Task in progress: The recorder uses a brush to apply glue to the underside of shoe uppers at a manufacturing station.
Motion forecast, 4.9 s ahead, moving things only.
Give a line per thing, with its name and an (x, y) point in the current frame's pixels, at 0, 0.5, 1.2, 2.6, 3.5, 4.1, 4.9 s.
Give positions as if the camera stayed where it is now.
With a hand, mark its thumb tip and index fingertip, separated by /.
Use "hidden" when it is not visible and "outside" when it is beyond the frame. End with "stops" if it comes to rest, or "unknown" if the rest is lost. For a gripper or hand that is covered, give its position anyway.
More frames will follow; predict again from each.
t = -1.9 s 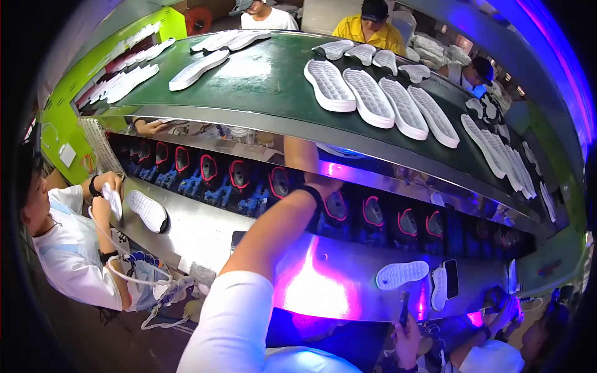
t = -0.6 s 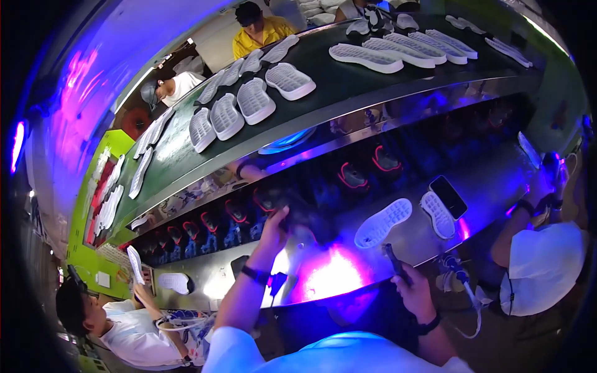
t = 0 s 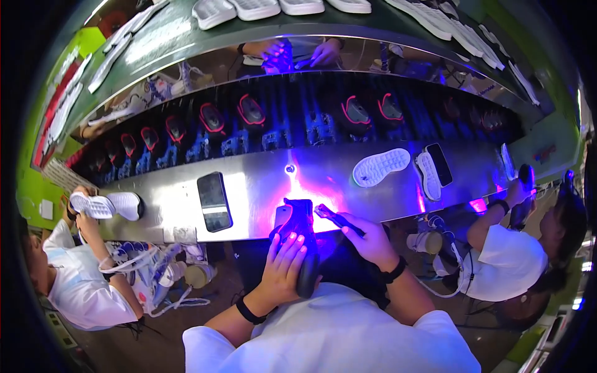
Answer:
glue brush with dark handle: (338, 219) (345, 224) (339, 234) (364, 212) (356, 222) (340, 225) (347, 233)
black shoe upper with red trim: (298, 244) (304, 239) (292, 229) (301, 194) (317, 247) (308, 252) (300, 224)
left hand: (319, 275)/(304, 245) (309, 271)/(313, 248) (310, 258)/(303, 228) (324, 215)/(309, 165) (321, 284)/(315, 229) (308, 272)/(305, 238) (296, 233)/(295, 207)
right hand: (344, 231)/(341, 213) (346, 234)/(344, 218) (341, 244)/(334, 226) (369, 228)/(368, 205) (364, 236)/(353, 214) (348, 239)/(338, 219) (351, 246)/(343, 225)

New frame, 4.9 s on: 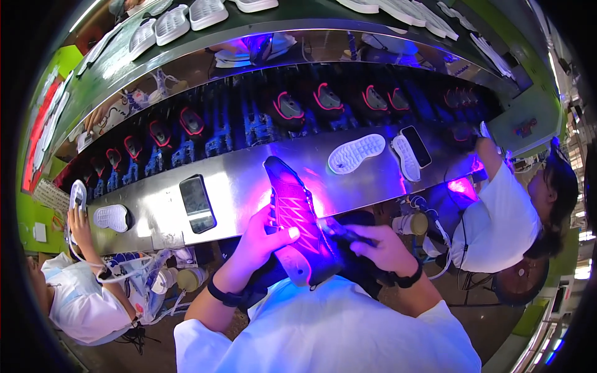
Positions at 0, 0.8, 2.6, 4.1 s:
glue brush with dark handle: (347, 233) (362, 218) (345, 209) (400, 278)
black shoe upper with red trim: (300, 224) (296, 201) (283, 214) (306, 180)
left hand: (297, 233)/(296, 207) (299, 204)/(290, 179) (266, 207)/(297, 215) (313, 174)/(297, 159)
right hand: (351, 246)/(343, 225) (368, 235)/(360, 217) (357, 220)/(349, 199) (394, 295)/(399, 277)

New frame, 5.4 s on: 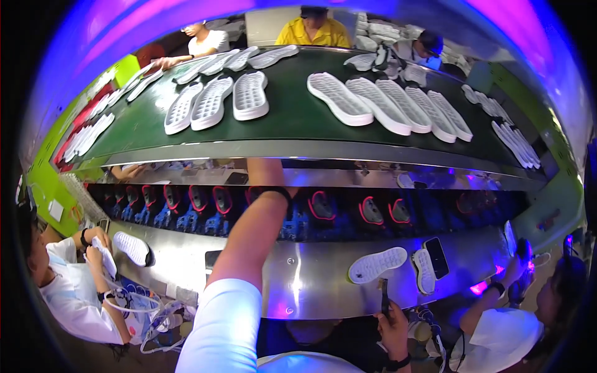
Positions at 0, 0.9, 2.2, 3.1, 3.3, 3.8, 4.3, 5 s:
glue brush with dark handle: (384, 300) (358, 230) (345, 234) (355, 222) (353, 210) (364, 214) (353, 207) (359, 244)
black shoe upper with red trim: (285, 198) (161, 113) stops
black shoe upper with red trim: (322, 205) (300, 248) (299, 224) (290, 193) (285, 190) (313, 189) (311, 229) (317, 250)
left hand: (291, 185)/(285, 175) (321, 270)/(296, 234) (309, 249)/(308, 222) (319, 207)/(300, 168) (316, 206)/(293, 161) (301, 213)/(308, 157) (317, 264)/(309, 212) (315, 244)/(314, 225)
right hand: (379, 316)/(384, 301) (359, 240)/(358, 224) (348, 243)/(343, 227) (353, 238)/(353, 216) (354, 228)/(353, 205) (359, 224)/(359, 207) (357, 222)/(350, 200) (366, 250)/(357, 234)

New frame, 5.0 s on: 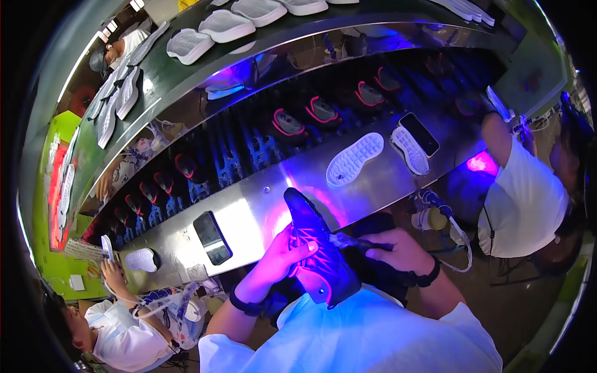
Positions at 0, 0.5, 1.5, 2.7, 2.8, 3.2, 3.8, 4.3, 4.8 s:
glue brush with dark handle: (359, 243) (372, 229) (363, 233) (344, 220) (354, 253) (421, 287) (399, 287) (403, 299) (391, 284)
black shoe upper with red trim: (317, 250) (302, 209) (297, 237) (309, 226) (305, 227) (296, 165) (212, 94) stops
black shoe upper with red trim: (288, 123) (288, 123) (288, 123) (288, 123) (288, 123) (288, 123) (337, 193) (279, 196) (247, 90)
black shoe upper with red trim: (322, 110) (322, 110) (322, 110) (322, 110) (322, 110) (322, 110) (322, 110) (322, 110) (309, 203)
left hand: (315, 243)/(315, 224) (298, 202)/(293, 178) (279, 212)/(306, 220) (300, 242)/(309, 204) (301, 236)/(302, 192) (303, 154)/(290, 142) (344, 177)/(335, 176) (291, 175)/(285, 169) (311, 186)/(308, 186)
right hand: (366, 250)/(358, 234) (378, 239)/(368, 220) (372, 246)/(369, 225) (346, 236)/(347, 215) (353, 262)/(353, 242) (411, 304)/(416, 291) (393, 304)/(398, 289) (397, 312)/(402, 297) (386, 302)/(390, 287)

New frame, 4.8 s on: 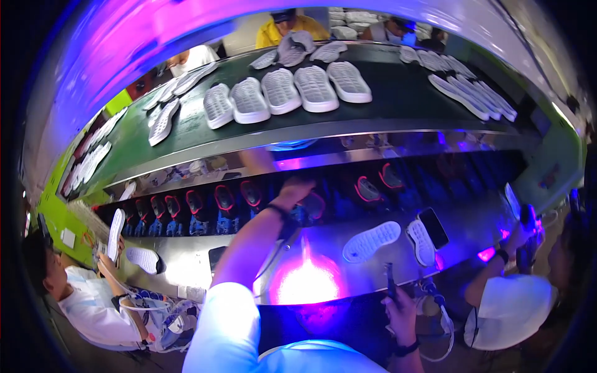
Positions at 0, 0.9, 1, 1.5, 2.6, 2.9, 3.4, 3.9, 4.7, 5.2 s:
glue brush with dark handle: (391, 283) (343, 212) (344, 218) (345, 221) (358, 238) (360, 225) (351, 195) (350, 198) (372, 204) (379, 230)
black shoe upper with red trim: (310, 202) (304, 240) (306, 240) (305, 235) (300, 202) (292, 192) (254, 178) (293, 234) (358, 227) (323, 221)
left hand: (312, 185)/(309, 185) (313, 273)/(311, 249) (311, 273)/(315, 250) (307, 266)/(313, 245) (325, 215)/(304, 180) (325, 215)/(302, 169) (285, 216)/(280, 161) (312, 265)/(304, 202) (342, 230)/(333, 211) (314, 216)/(308, 198)
right hand: (386, 301)/(390, 286) (345, 223)/(346, 208) (347, 227)/(347, 213) (348, 230)/(347, 215) (356, 253)/(353, 234) (362, 240)/(360, 219) (350, 210)/(345, 197) (355, 215)/(347, 192) (375, 216)/(370, 196) (386, 243)/(378, 226)

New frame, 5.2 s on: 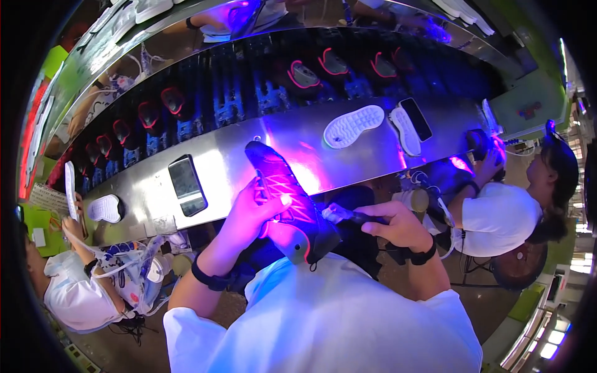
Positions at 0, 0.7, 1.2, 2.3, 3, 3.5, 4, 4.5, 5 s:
glue brush with dark handle: (354, 216) (379, 188) (363, 172) (375, 158) (366, 148) (381, 158) (371, 162) (334, 167) (343, 190)
black shoe upper with red trim: (291, 205) (309, 198) (301, 190) (200, 81) (196, 83) stops
black shoe upper with red trim: (303, 75) (303, 75) (303, 75) (303, 75) (274, 64) (274, 68) (259, 67) (243, 67) (243, 67)
black shoe upper with red trim: (333, 62) (333, 62) (333, 62) (333, 62) (333, 62) (333, 62) (296, 99) (301, 192) (302, 198)
left hand: (287, 199)/(282, 181) (287, 175)/(308, 182) (282, 186)/(325, 211) (212, 68)/(196, 60) (274, 52)/(267, 54) (303, 44)/(294, 41) (265, 95)/(261, 87) (323, 220)/(304, 187) (310, 224)/(313, 204)
right hand: (362, 231)/(354, 212) (390, 203)/(384, 180) (376, 183)/(367, 161) (374, 181)/(376, 158) (370, 168)/(370, 149) (376, 173)/(381, 159) (370, 173)/(370, 161) (340, 176)/(337, 164) (345, 199)/(340, 189)

